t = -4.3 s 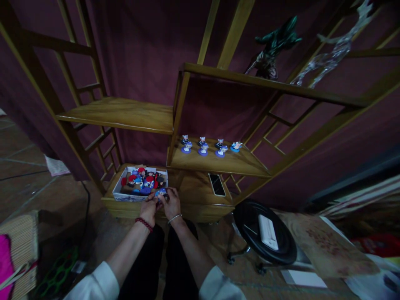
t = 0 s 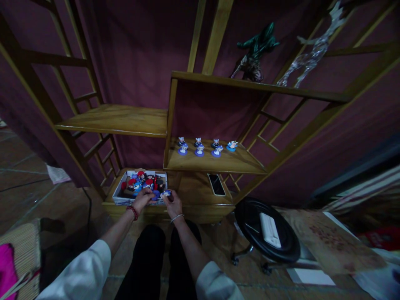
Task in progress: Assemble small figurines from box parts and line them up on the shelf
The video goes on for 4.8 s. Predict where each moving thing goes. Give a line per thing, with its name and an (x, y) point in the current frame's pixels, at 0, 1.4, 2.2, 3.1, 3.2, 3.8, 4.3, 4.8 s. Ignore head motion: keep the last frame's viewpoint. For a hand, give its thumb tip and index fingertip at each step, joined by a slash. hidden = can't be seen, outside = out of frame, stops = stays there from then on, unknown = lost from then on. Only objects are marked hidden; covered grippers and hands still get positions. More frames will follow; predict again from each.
white and purple figurine: (168, 193) (178, 198) (181, 197) (184, 197) (184, 198) (184, 203) stops
round purple base: (154, 197) (170, 202) (173, 200) (176, 200) (176, 200) (176, 205) (176, 205) (179, 207)
left hand: (156, 195)/(152, 193) (170, 203)/(171, 194) (173, 200)/(175, 193) (176, 198)/(177, 193) (176, 198)/(177, 194) (174, 200)/(177, 200) (174, 201)/(177, 202) (177, 203)/(179, 204)
right hand: (164, 196)/(165, 192) (180, 198)/(179, 195) (183, 199)/(182, 193) (187, 199)/(185, 192) (186, 200)/(185, 192) (185, 207)/(182, 198) (184, 207)/(181, 198) (184, 205)/(185, 198)

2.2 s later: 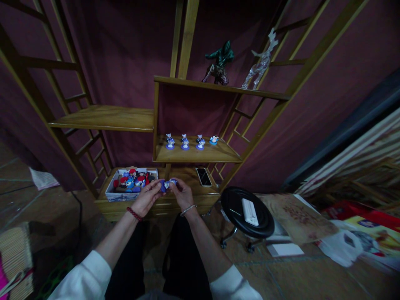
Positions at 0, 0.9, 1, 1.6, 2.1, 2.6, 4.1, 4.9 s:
round purple base: (162, 186) (165, 185) (165, 185) (165, 189) (165, 190) (167, 190) (170, 188) (171, 191)
left hand: (162, 185)/(164, 180) (164, 183)/(165, 180) (164, 183)/(166, 181) (163, 185)/(166, 186) (163, 186)/(165, 187) (165, 187)/(167, 188) (169, 190)/(169, 182) (170, 189)/(171, 187)

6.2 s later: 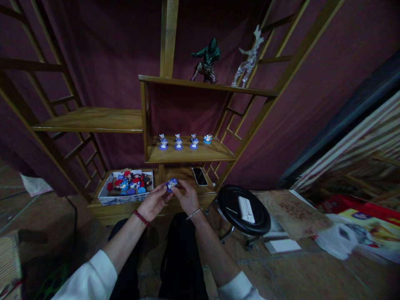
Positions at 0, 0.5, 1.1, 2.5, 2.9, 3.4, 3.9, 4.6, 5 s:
white and purple figurine: (172, 183) (182, 179) (198, 168) (209, 143) stops
round purple base: (169, 187) (180, 182) (194, 172) (207, 149) stops
left hand: (167, 188)/(168, 184) (179, 185)/(179, 181) (195, 177)/(194, 171) (209, 161)/(210, 154) (214, 159)/(211, 154) (213, 159)/(211, 153) (212, 159)/(211, 152) (212, 159)/(211, 154) (207, 162)/(208, 156)
right hand: (172, 188)/(173, 181) (182, 184)/(182, 178) (198, 171)/(197, 167) (207, 146)/(208, 145) (207, 145)/(207, 143) (206, 146)/(206, 144) (205, 146)/(205, 144) (205, 147)/(207, 142) (204, 149)/(206, 142)

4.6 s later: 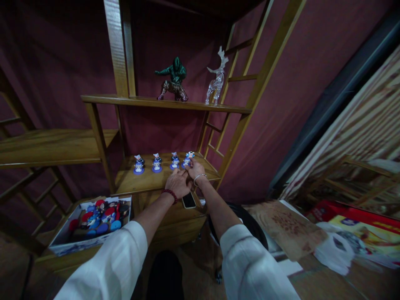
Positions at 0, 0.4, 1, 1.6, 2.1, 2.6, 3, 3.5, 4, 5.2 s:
left hand: (191, 182)/(191, 175) (186, 186)/(188, 178) (178, 188)/(184, 181) (144, 178)/(139, 167) (143, 169)/(135, 163) (143, 168)/(137, 167) (139, 154)/(135, 154) unknown

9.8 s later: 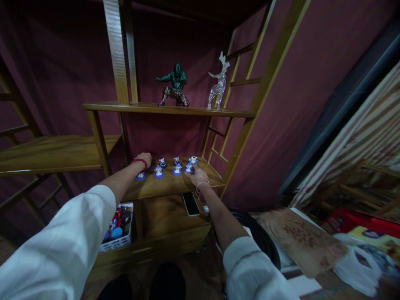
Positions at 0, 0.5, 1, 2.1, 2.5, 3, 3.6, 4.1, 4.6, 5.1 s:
white figurine on purple base: (159, 172) (159, 172) (159, 172) (159, 172) (159, 172) (159, 172) (157, 171) (152, 172) stops
left hand: (150, 165)/(151, 164) (149, 164)/(148, 162) (143, 176)/(135, 164) (140, 177)/(132, 169) stops
right hand: (186, 173)/(190, 169) (187, 173)/(190, 168) (186, 173)/(190, 168) (186, 173)/(190, 167) (187, 170)/(196, 162) (162, 180)/(165, 169) (154, 176)/(160, 163) (150, 177)/(156, 164) (151, 178)/(157, 166) (173, 174)/(181, 164)

